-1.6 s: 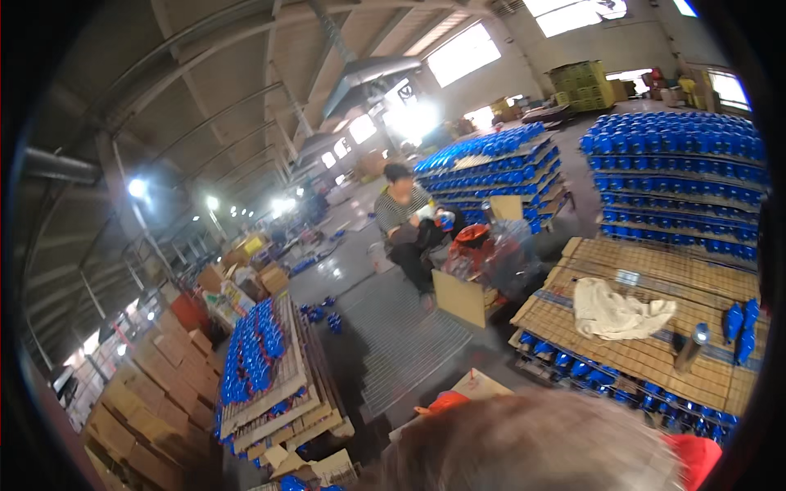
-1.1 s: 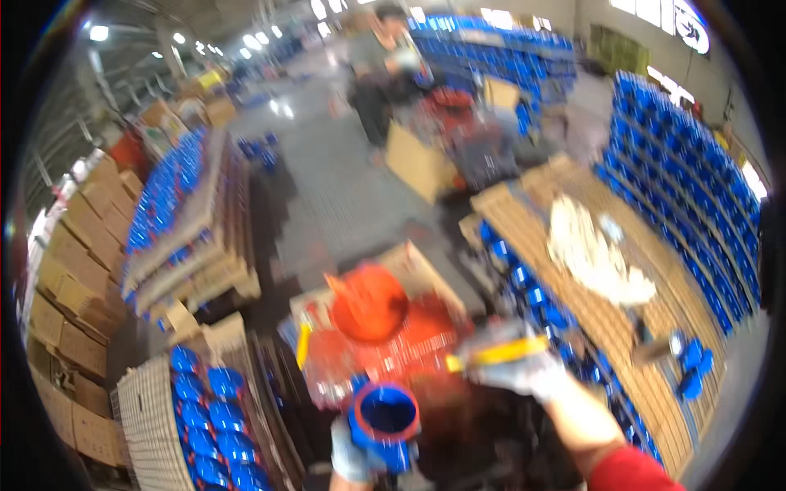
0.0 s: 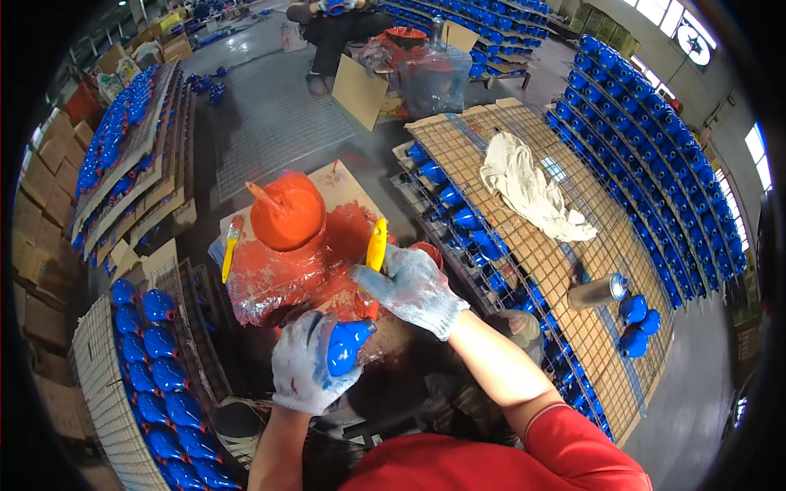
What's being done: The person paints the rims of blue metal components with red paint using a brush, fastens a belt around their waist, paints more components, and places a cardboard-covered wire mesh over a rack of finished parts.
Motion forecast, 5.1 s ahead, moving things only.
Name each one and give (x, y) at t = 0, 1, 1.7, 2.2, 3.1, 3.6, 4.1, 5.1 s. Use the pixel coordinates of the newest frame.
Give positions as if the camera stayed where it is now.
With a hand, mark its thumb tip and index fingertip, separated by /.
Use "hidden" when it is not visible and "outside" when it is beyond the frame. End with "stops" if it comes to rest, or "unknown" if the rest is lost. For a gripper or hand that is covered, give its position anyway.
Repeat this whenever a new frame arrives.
blue metal housing with red rims: (344, 345) (293, 359) (288, 350) (330, 338) (342, 341) (305, 367) (319, 357) (186, 278)
yellow-handled paintbrush: (377, 245) (402, 271) (387, 268) (396, 247) (378, 284) (402, 278) (416, 278) (393, 250)
left hand: (352, 368)/(334, 319) (268, 330)/(326, 325) (263, 326)/(321, 321) (284, 314)/(322, 304) (353, 354)/(336, 316) (265, 342)/(323, 316) (299, 379)/(304, 318) (180, 275)/(170, 265)
right hand: (358, 275)/(378, 276) (384, 292)/(381, 274) (374, 282)/(368, 267) (378, 254)/(376, 242) (354, 300)/(364, 292) (395, 297)/(393, 278) (413, 300)/(403, 278) (394, 255)/(388, 240)

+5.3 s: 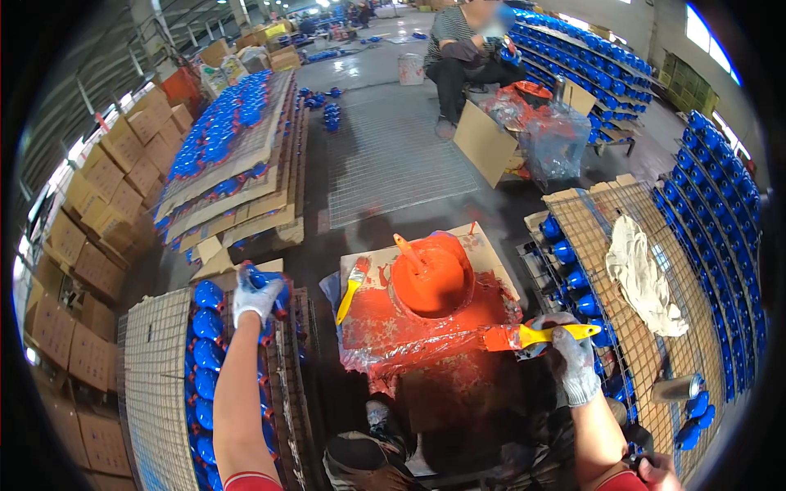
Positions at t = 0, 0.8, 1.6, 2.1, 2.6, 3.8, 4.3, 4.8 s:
yellow-handled paintbrush: (543, 334) (396, 354) stops
left hand: (282, 283)/(247, 268) (273, 421)/(272, 406) outside outside outside outside outside outside
right hand: (552, 335)/(541, 323) (441, 355)/(422, 337) outside outside outside outside unknown

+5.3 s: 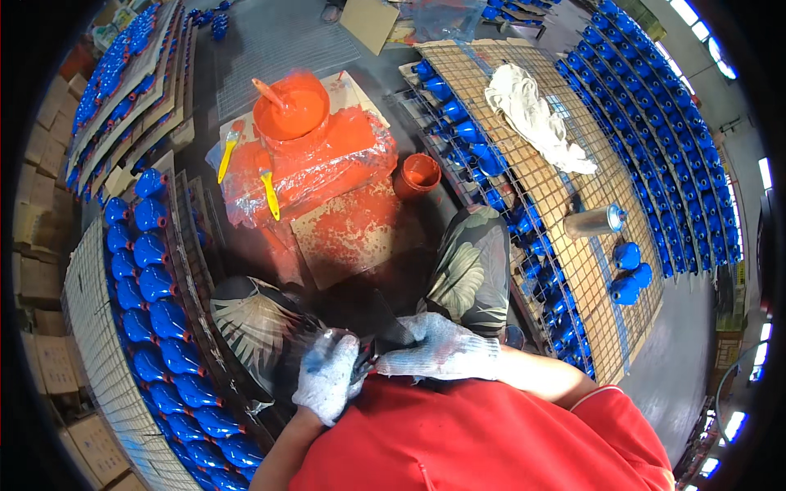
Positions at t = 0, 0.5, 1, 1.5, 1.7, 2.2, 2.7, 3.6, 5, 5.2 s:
left hand: (357, 349)/(357, 346) (369, 350)/(369, 349) (380, 342)/(370, 346) (385, 347)/(376, 355) (389, 347)/(379, 353) (370, 326)/(370, 326) (377, 332)/(371, 323) (444, 390)/(421, 366) (375, 341)/(386, 327) (314, 372)/(321, 362)
right hand: (380, 368)/(378, 363) (405, 378)/(403, 366) (409, 381)/(406, 368) (413, 387)/(409, 368) (410, 392)/(408, 369) (401, 388)/(408, 367) (403, 391)/(400, 364) (514, 277)/(506, 310) (501, 326)/(487, 319) (507, 365)/(506, 364)

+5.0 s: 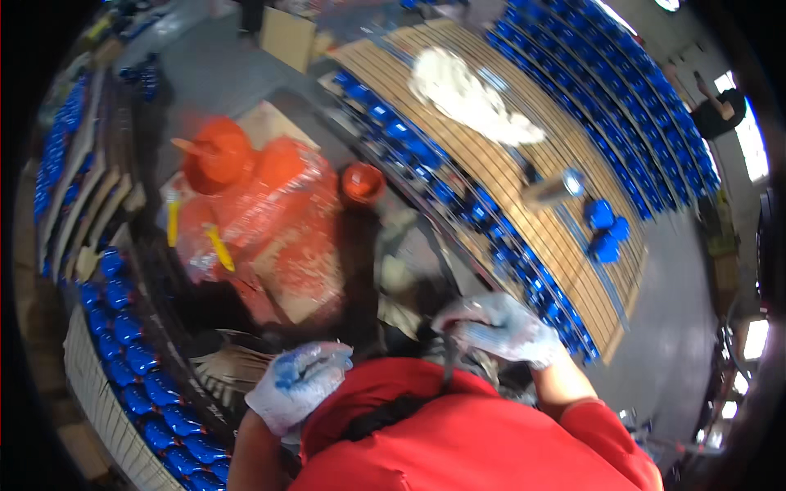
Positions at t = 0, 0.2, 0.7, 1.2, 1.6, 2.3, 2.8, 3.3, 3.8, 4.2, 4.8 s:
left hand: (337, 373)/(346, 355) (292, 412)/(298, 399) outside outside/(332, 481) (344, 434)/(344, 410) (363, 414)/(353, 386) (378, 415)/(360, 384) (398, 406)/(381, 378) (388, 423)/(373, 384) (368, 412)/(378, 390) (367, 404)/(368, 393)
right hand: (460, 333)/(446, 327) (481, 366)/(483, 362) (495, 333)/(492, 331) (433, 343)/(438, 346) (432, 398)/(458, 405) (386, 391)/(379, 391) (402, 357)/(389, 361) (425, 283)/(402, 297) (456, 294)/(434, 296) (486, 306)/(458, 284) (409, 394)/(403, 386)

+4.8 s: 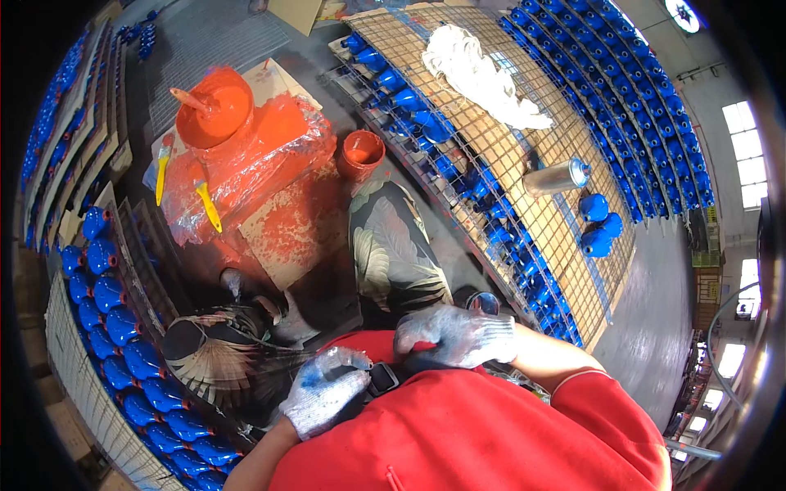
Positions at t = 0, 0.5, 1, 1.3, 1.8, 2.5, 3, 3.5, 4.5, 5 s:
left hand: (365, 379)/(366, 367) (365, 376)/(366, 364) (371, 373)/(368, 367) (370, 373)/(368, 366) (367, 371)/(365, 361) (363, 366)/(360, 351) (293, 414)/(298, 402) (387, 413)/(377, 383) (389, 345)/(382, 339) (411, 310)/(396, 305)
right hand: (410, 369)/(403, 360) (396, 369)/(391, 364) (390, 377)/(384, 362) (389, 378)/(397, 366) (385, 356)/(383, 350) (400, 372)/(400, 372) (491, 383)/(488, 394) (434, 386)/(439, 380) (582, 249)/(575, 251) (591, 250)/(587, 260)

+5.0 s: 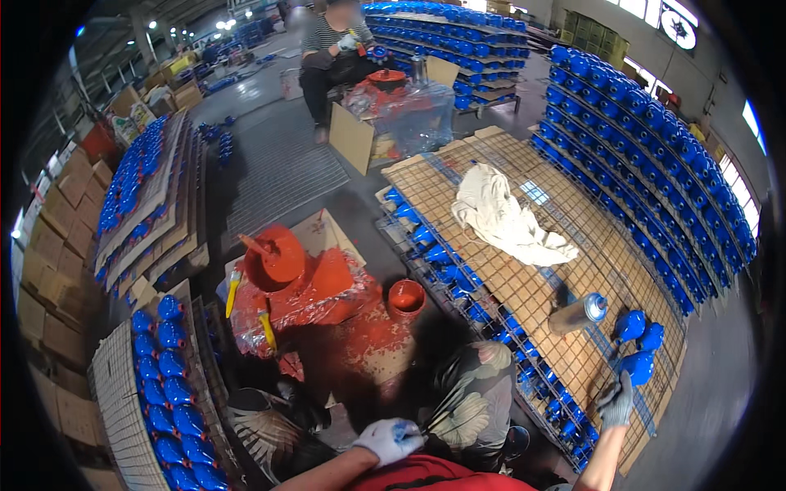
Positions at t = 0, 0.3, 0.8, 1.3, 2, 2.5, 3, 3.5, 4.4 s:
plain blue metal housing: (636, 367) (579, 350) (182, 323) (207, 332) (245, 372) (349, 317) (534, 296) (565, 269) hidden
wire mesh with cardboard sheet: (120, 405) (120, 405) (120, 405) (120, 405) (120, 405) (120, 405) (120, 405) (129, 459) (131, 479)
left hand: (424, 440)/(416, 435) (446, 412)/(439, 368) (156, 336)/(190, 297) (188, 333)/(211, 313) (240, 404)/(219, 360) outside outside outside outside
right hand: (624, 370)/(621, 382) (550, 387)/(555, 373) (300, 356)/(290, 330) (282, 338)/(274, 320) (264, 342)/(256, 365) (372, 310)/(340, 317) (472, 312)/(482, 292) (558, 254)/(550, 260) (489, 216)/(490, 214)

